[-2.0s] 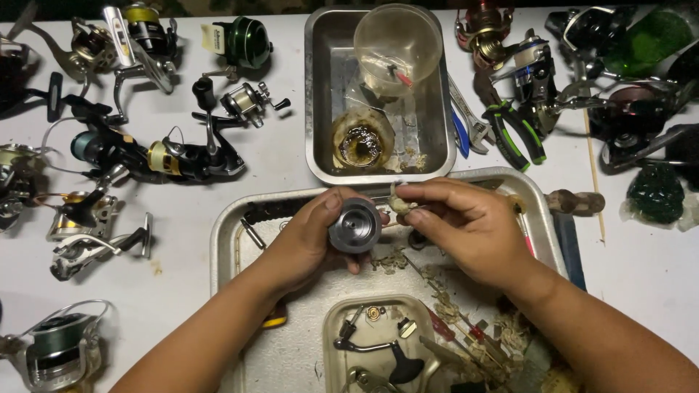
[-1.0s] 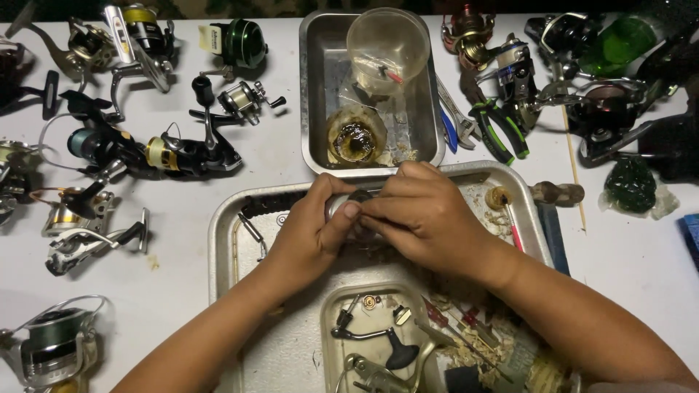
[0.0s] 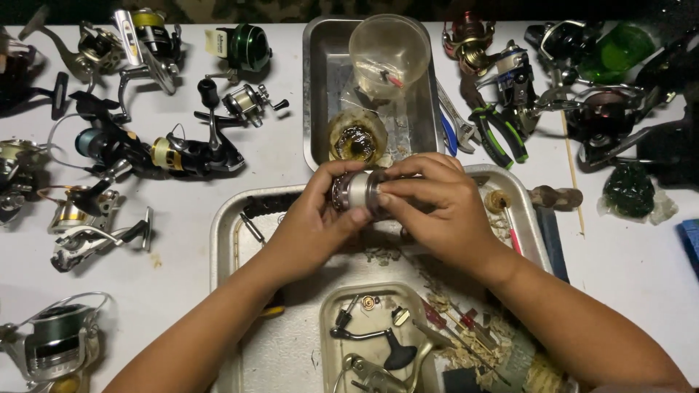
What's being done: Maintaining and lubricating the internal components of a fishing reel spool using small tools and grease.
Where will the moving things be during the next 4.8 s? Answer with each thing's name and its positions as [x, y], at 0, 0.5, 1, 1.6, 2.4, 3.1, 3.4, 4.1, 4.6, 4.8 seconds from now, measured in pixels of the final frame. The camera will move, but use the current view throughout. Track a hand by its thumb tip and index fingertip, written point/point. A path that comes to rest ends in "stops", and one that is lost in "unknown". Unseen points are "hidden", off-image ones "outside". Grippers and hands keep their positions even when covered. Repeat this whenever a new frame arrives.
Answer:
silver fishing reel spool: [357, 193] [356, 225] [357, 190] [346, 209] [346, 218] [336, 227] [332, 229] [347, 235] [348, 224] [351, 226]
left hand: [367, 213]/[362, 169] [367, 206]/[363, 233] [369, 212]/[365, 168] [354, 207]/[386, 203] [365, 218]/[364, 208] [330, 174]/[366, 219] [329, 179]/[364, 216] [345, 203]/[377, 219] [333, 181]/[370, 215] [345, 192]/[369, 213]
right hand: [380, 202]/[378, 187] [364, 237]/[366, 227] [384, 203]/[380, 186] [370, 222]/[366, 212] [373, 230]/[365, 217] [407, 214]/[411, 211] [405, 210]/[389, 189] [390, 222]/[392, 198] [390, 208]/[388, 189] [388, 208]/[382, 192]

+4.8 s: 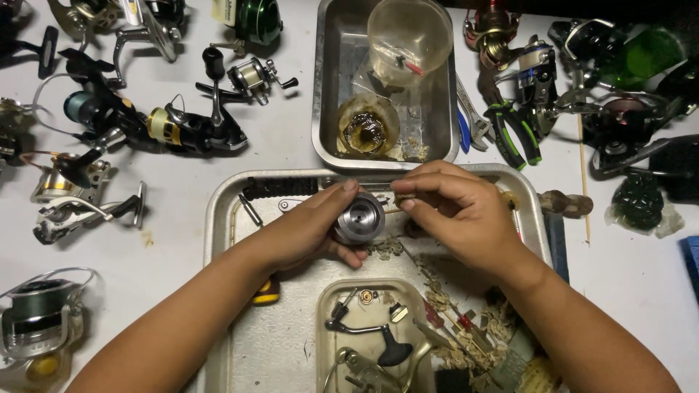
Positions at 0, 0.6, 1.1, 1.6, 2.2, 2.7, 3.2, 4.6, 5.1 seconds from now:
silver fishing reel spool: [358, 218] [361, 221] [356, 209] [348, 207] [339, 201] [334, 198] [332, 194] [341, 225] [341, 171]
small soiled tissue wad: [406, 193] [394, 200] [385, 205] [372, 204] hidden hidden hidden hidden [409, 178]
left hand: [355, 182]/[376, 206] [357, 185]/[379, 201] [368, 206]/[370, 187] [369, 204]/[360, 191] [365, 197]/[356, 186] [358, 198]/[348, 183] [360, 193]/[345, 175] [371, 251]/[348, 213] [338, 182]/[346, 152]
right hand: [401, 203]/[396, 186] [412, 195]/[400, 180] [388, 217]/[387, 205] [373, 225]/[367, 222] [362, 228]/[357, 225] [362, 220]/[362, 221] [363, 222]/[359, 218] [375, 236]/[360, 236] [414, 185]/[408, 168]

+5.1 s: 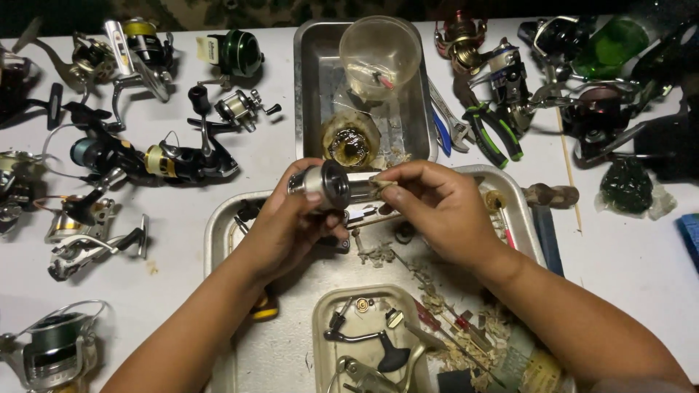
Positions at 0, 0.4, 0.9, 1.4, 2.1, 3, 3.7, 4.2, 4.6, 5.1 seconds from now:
silver fishing reel spool: [322, 186] [334, 202] [336, 212] [332, 213] [324, 215] [338, 257] [347, 207] [345, 237] [344, 235] [337, 225]
small soiled tissue wad: [383, 186] [378, 186] [358, 201] hidden hidden [372, 268] [383, 207] [376, 218] [381, 209] [440, 164]
left hand: [318, 196]/[327, 167] [309, 171]/[350, 201] [330, 178]/[357, 212] [326, 194]/[330, 199] [325, 208]/[325, 190] [352, 290]/[339, 230] [355, 242]/[351, 164] [358, 265]/[365, 193] [358, 256]/[368, 196] [354, 254]/[357, 197]
right hand: [388, 191]/[382, 176] [381, 194]/[375, 183] [361, 212]/[360, 212] [358, 221]/[351, 215] [355, 223]/[352, 222] [370, 254]/[360, 264] [387, 201]/[374, 196] [372, 216]/[363, 207] [388, 206]/[375, 195] [447, 170]/[435, 153]

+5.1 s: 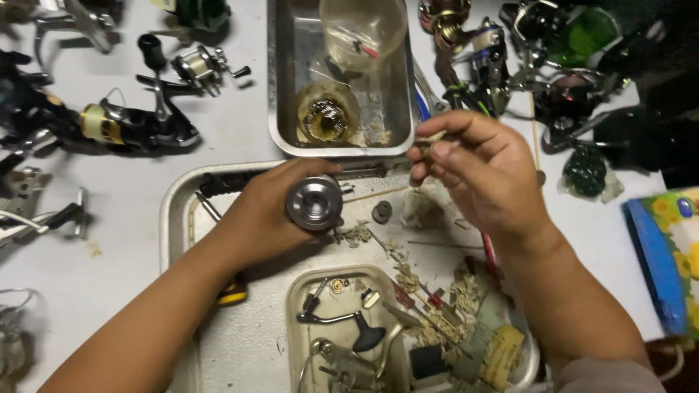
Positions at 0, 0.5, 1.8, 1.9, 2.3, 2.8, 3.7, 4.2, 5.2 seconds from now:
silver fishing reel spool: [315, 203] [272, 167] [340, 200] [340, 198] [343, 201] [344, 207] [347, 213] stops
short wooden skewer: hidden hidden [468, 201] [467, 178] [444, 180] [400, 202] [399, 209] [398, 216] [394, 227]
left hand: [332, 234]/[337, 173] [314, 184]/[293, 125] [351, 231]/[362, 174] [353, 236]/[361, 171] [351, 237]/[364, 178] [356, 246]/[369, 183] [358, 250]/[369, 193] [355, 251]/[366, 201] [359, 245]/[367, 202]
right hand: [435, 146]/[422, 128] [433, 249]/[426, 239] [481, 205]/[462, 204] [480, 202]/[461, 181] [416, 191]/[422, 177] [382, 214]/[383, 200] [390, 225]/[383, 217] [385, 228]/[384, 221] [383, 242]/[386, 235]

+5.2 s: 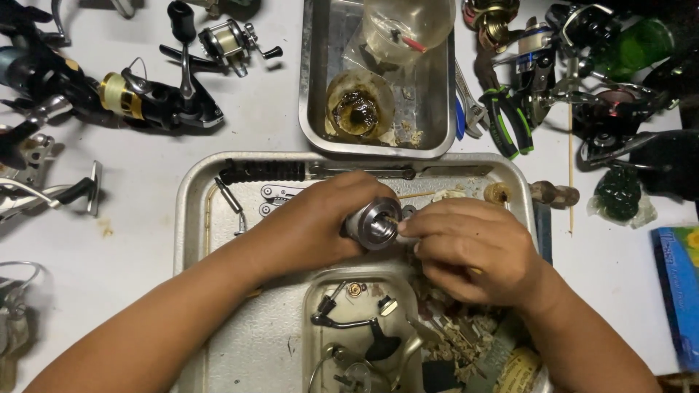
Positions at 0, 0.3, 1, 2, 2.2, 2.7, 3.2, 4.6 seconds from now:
silver fishing reel spool: [375, 224] [375, 224] [369, 226] [368, 229] [367, 230] [365, 234] [367, 230] [371, 227]
short wooden skewer: [430, 245] [430, 247] [418, 263] [426, 239] [426, 223] hidden hidden [436, 221]
left hand: [384, 255]/[397, 211] [385, 260]/[400, 211] [385, 257]/[398, 219] [384, 275]/[402, 216] [379, 275]/[397, 209] [371, 273]/[396, 212] [373, 268]/[399, 208] [362, 262]/[399, 201]
right hand: [417, 261]/[421, 252] [407, 260]/[421, 259] [398, 277]/[390, 261] [392, 254]/[392, 238] [403, 227]/[397, 217] [397, 233]/[390, 222] [403, 227]/[398, 215] [415, 231]/[417, 221]

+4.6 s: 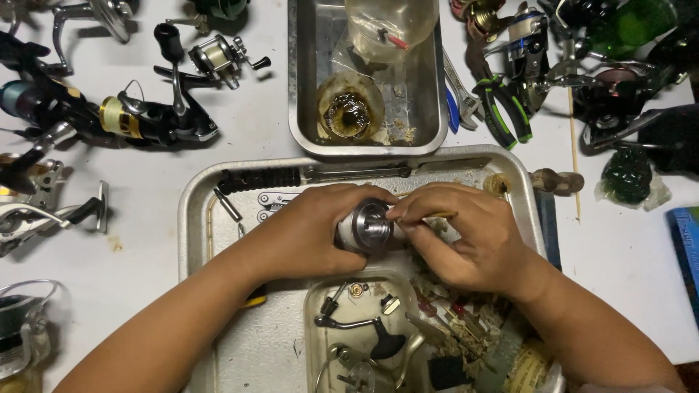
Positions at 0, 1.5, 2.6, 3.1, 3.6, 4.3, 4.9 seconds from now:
silver fishing reel spool: [366, 227] [340, 163] [355, 187] [359, 201] [356, 214] [361, 209] [358, 191]
small soiled tissue wad: hidden hidden [447, 174] [393, 183] hidden hidden hidden
short wooden skewer: [421, 217] [461, 332] [461, 332] [461, 332] [461, 332] [461, 332] hidden
left hand: [360, 261]/[393, 199] [356, 203]/[350, 127] [360, 226]/[370, 147] [364, 233]/[384, 162] [358, 247]/[389, 183] [358, 236]/[389, 163] [367, 230]/[374, 123]
right hand: [406, 228]/[407, 218] [447, 284]/[437, 263] [460, 178]/[448, 163] [405, 202]/[392, 190] [386, 240]/[372, 237] [385, 216]/[384, 210] [382, 192]/[381, 190]

